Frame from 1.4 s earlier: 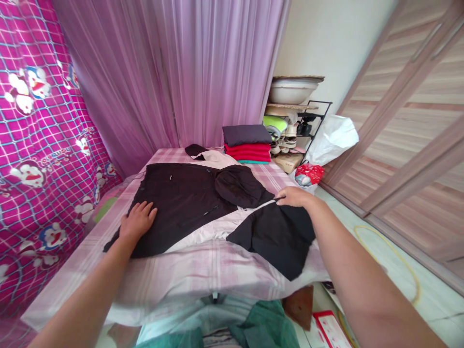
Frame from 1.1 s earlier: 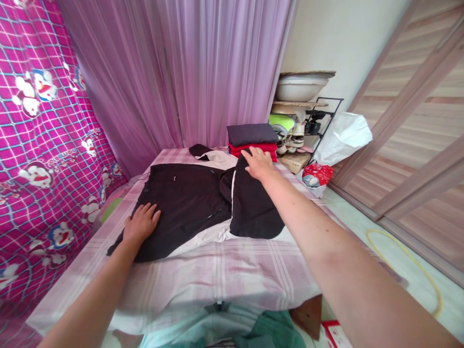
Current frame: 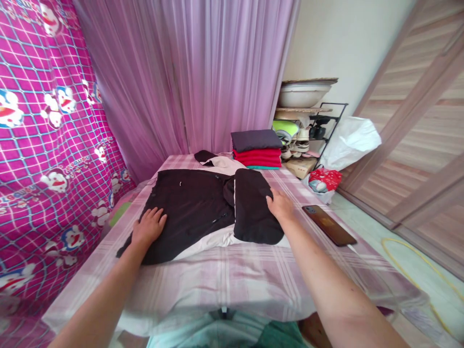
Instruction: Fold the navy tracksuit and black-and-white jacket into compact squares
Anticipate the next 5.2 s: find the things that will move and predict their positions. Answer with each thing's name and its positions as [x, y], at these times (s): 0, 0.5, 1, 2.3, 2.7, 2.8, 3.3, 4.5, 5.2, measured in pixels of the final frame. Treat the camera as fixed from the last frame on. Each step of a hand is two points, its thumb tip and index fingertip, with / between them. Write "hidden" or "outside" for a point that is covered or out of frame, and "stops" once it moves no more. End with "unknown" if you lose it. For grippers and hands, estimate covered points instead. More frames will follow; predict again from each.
black-and-white jacket: [215, 209] [215, 208] [216, 208] [218, 194] [217, 197] [217, 196] [217, 198] [210, 203] [212, 203]
left hand: [164, 216]/[163, 210] [164, 217]/[164, 210] [165, 222]/[166, 217] [147, 208]/[152, 205] [162, 207]/[163, 201] [159, 206]/[157, 200] [150, 210]/[151, 201] [200, 217]/[193, 218] [233, 215]/[233, 201]
right hand: [269, 197]/[270, 190] [259, 208]/[258, 202] [264, 203]/[267, 197] [274, 154]/[275, 148] [262, 178]/[266, 171] [269, 185]/[273, 180] [272, 202]/[276, 205] [255, 177]/[254, 170] [237, 197]/[233, 192]

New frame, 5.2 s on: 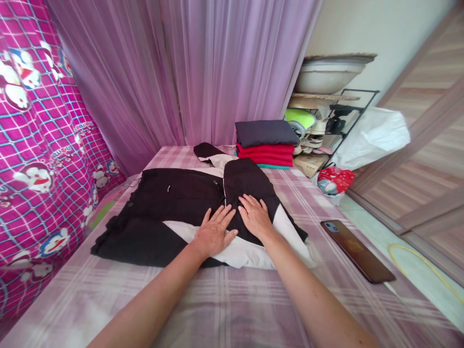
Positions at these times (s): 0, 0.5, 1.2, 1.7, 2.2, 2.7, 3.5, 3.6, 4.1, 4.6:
right hand: [240, 206]/[236, 199] [259, 195]/[253, 193] [252, 192]/[246, 193] [255, 194]/[248, 194] [258, 191]/[252, 190] [258, 192]/[252, 190] [242, 197]/[241, 189] stops

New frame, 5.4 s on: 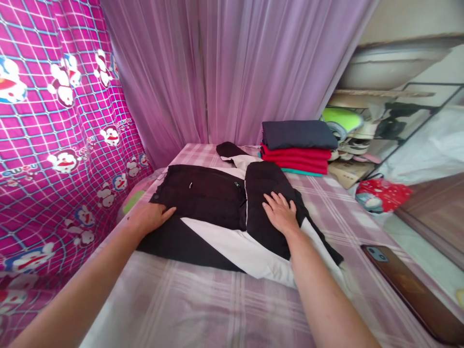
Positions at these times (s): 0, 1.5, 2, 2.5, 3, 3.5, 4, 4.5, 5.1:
left hand: [177, 210]/[164, 220] [213, 220]/[213, 211] stops
right hand: [265, 203]/[264, 196] [266, 203]/[266, 196] [268, 202]/[267, 198] [268, 202]/[266, 198] [269, 201]/[270, 197] [270, 201]/[273, 197] [270, 202]/[274, 197] [248, 202]/[252, 190] [244, 207]/[246, 198]

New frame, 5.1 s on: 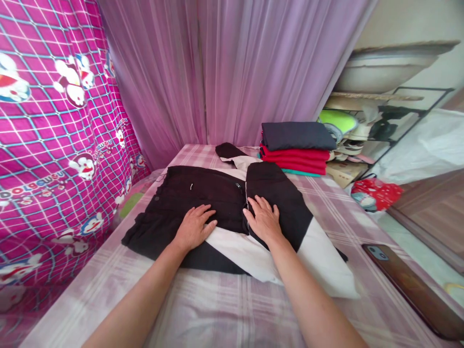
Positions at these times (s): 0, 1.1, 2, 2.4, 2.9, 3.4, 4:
left hand: [215, 222]/[215, 212] [204, 219]/[206, 208] [169, 223]/[166, 211] [168, 223]/[164, 209] [169, 223]/[165, 209] [173, 229]/[168, 214] [173, 230]/[169, 215]
right hand: [246, 209]/[247, 199] [275, 224]/[271, 216] [275, 225]/[271, 216] [291, 229]/[283, 222] [316, 232]/[321, 231] [327, 237]/[333, 233] [262, 234]/[259, 217]

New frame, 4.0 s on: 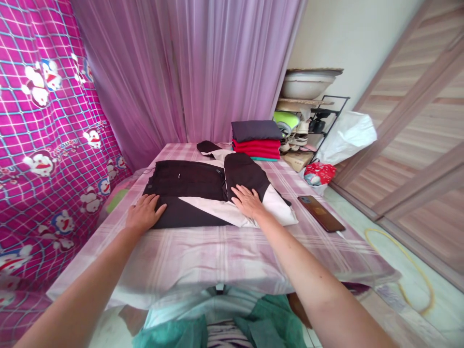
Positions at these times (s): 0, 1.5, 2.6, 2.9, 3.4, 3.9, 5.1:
left hand: [165, 205]/[161, 196] [216, 189]/[214, 183] [207, 180]/[207, 176] [177, 169]/[175, 171] [187, 183]/[172, 169] [172, 193]/[169, 180] [207, 196]/[205, 187]
right hand: [233, 198]/[231, 189] [230, 182]/[229, 182] [234, 149]/[234, 149] [204, 180]/[202, 182] [240, 197]/[236, 178] [266, 204]/[255, 188] [216, 201]/[215, 192]

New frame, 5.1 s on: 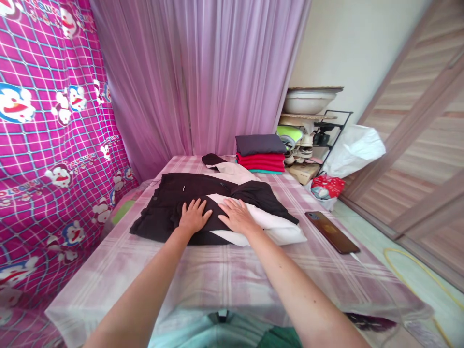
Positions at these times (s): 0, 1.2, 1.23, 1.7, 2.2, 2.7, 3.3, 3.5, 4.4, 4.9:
black-and-white jacket: [218, 206] [217, 207] [218, 206] [216, 206] [217, 206] [217, 207] [216, 211] [216, 210] [210, 214] [210, 210]
left hand: [211, 210]/[208, 200] [212, 212]/[208, 203] [212, 212]/[208, 203] [198, 213]/[193, 204] [198, 213]/[194, 203] [197, 213]/[194, 203] [196, 215]/[195, 207] [198, 209]/[195, 208] [216, 200]/[215, 194] [215, 199]/[214, 193]
right hand: [219, 215]/[219, 205] [224, 210]/[223, 202] [224, 211]/[224, 203] [224, 210]/[224, 202] [249, 208]/[248, 201] [252, 207]/[251, 201] [253, 208]/[250, 210] [253, 206]/[250, 210] [230, 168]/[228, 164] [230, 162]/[229, 165]

